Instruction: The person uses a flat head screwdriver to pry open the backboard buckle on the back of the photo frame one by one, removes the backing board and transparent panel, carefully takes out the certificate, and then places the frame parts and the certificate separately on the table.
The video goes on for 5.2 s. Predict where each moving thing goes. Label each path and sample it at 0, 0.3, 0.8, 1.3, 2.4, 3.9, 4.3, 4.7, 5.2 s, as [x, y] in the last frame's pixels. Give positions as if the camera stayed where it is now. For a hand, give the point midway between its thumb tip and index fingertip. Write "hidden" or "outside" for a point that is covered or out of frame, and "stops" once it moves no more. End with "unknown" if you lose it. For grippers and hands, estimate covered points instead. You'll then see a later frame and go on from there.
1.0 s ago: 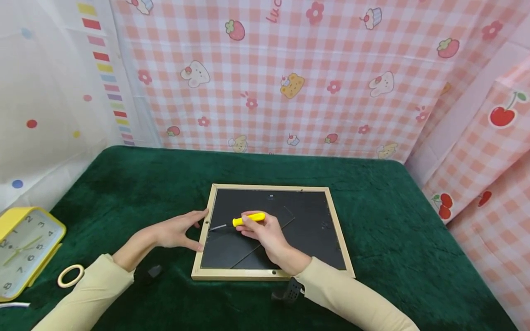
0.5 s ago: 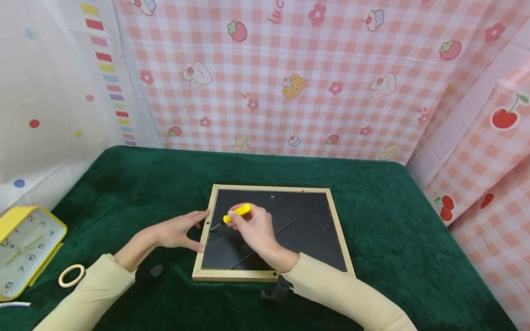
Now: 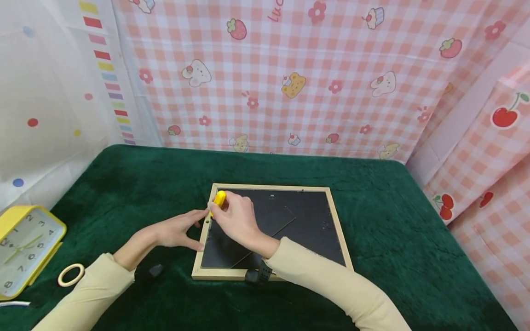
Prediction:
yellow-handled flat head screwdriver: [217, 204] [224, 207] [233, 219] [232, 217] [224, 215] [220, 209] [218, 209] [229, 196] [271, 201]
right hand: [214, 202] [220, 202] [232, 212] [229, 212] [221, 210] [217, 207] [216, 207] [229, 191] [272, 190]

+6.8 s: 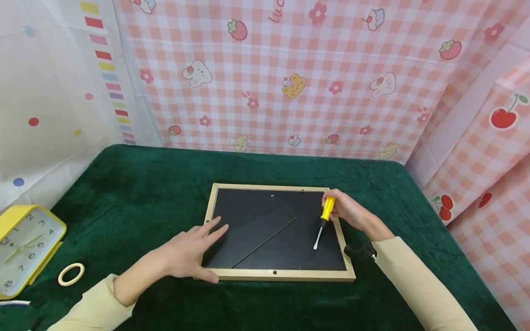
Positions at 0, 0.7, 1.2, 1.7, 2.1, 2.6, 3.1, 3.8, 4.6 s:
yellow-handled flat head screwdriver: [325, 220] [334, 203] [360, 220] [352, 230] [342, 226] [350, 242] [347, 244] [306, 201] [257, 226]
left hand: [224, 247] [217, 240] [203, 205] [202, 202] [216, 215] [226, 203] [227, 201] [225, 223] [226, 228]
right hand: [320, 198] [329, 184] [345, 199] [336, 208] [326, 203] [330, 219] [326, 220] [311, 186] [261, 219]

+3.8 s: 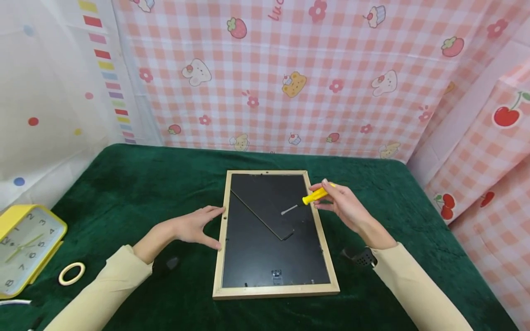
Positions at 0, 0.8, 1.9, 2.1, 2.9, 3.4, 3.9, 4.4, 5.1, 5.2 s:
yellow-handled flat head screwdriver: [306, 200] [257, 226] [257, 231] [255, 230] [239, 221] [224, 213] [233, 216] [258, 212] [294, 218] [303, 212]
left hand: [225, 223] [226, 227] [226, 227] [226, 228] [226, 227] [227, 229] [226, 227] [226, 228] [229, 235] [229, 241]
right hand: [311, 186] [261, 218] [261, 225] [259, 223] [236, 215] [221, 213] [230, 211] [260, 205] [295, 202] [302, 198]

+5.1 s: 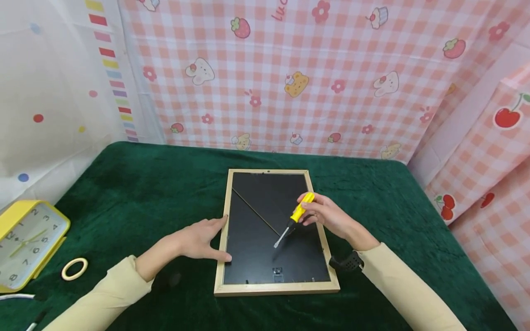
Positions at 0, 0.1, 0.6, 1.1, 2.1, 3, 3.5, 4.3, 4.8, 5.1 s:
yellow-handled flat head screwdriver: [296, 217] [304, 211] [311, 208] [320, 197] [341, 200] [349, 213] [361, 245] [312, 192] [261, 198] [253, 200]
wooden photo frame with black backing: [272, 228] [272, 228] [272, 228] [274, 232] [274, 229] [276, 233] [284, 237] stops
left hand: [231, 233] [231, 239] [233, 263] [221, 254] [206, 229] [210, 216] [222, 199] [221, 215] stops
right hand: [296, 201] [304, 197] [312, 194] [322, 185] [340, 189] [345, 201] [352, 228] [318, 183] [266, 189] [259, 192]

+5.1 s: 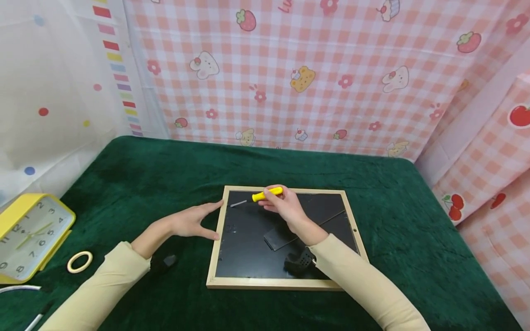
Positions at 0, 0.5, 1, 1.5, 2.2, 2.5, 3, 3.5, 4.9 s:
yellow-handled flat head screwdriver: [257, 197] [257, 199] [257, 200] [255, 198] [250, 195] [253, 196] [255, 198] [251, 194] [227, 182]
right hand: [263, 189] [264, 191] [265, 192] [262, 190] [255, 187] [259, 188] [260, 190] [254, 187] [224, 180]

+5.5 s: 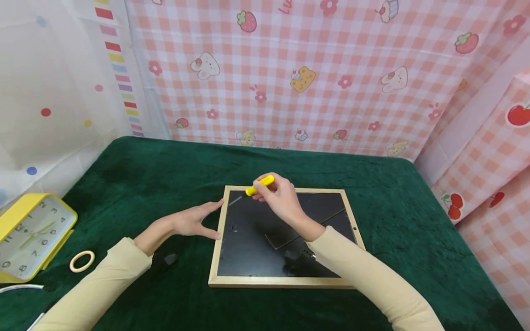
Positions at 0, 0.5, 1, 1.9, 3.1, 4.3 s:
yellow-handled flat head screwdriver: [251, 190] [262, 230] [256, 246] [254, 250] [228, 233] [236, 238]
right hand: [253, 183] [266, 221] [262, 237] [260, 239] [224, 230] [232, 236]

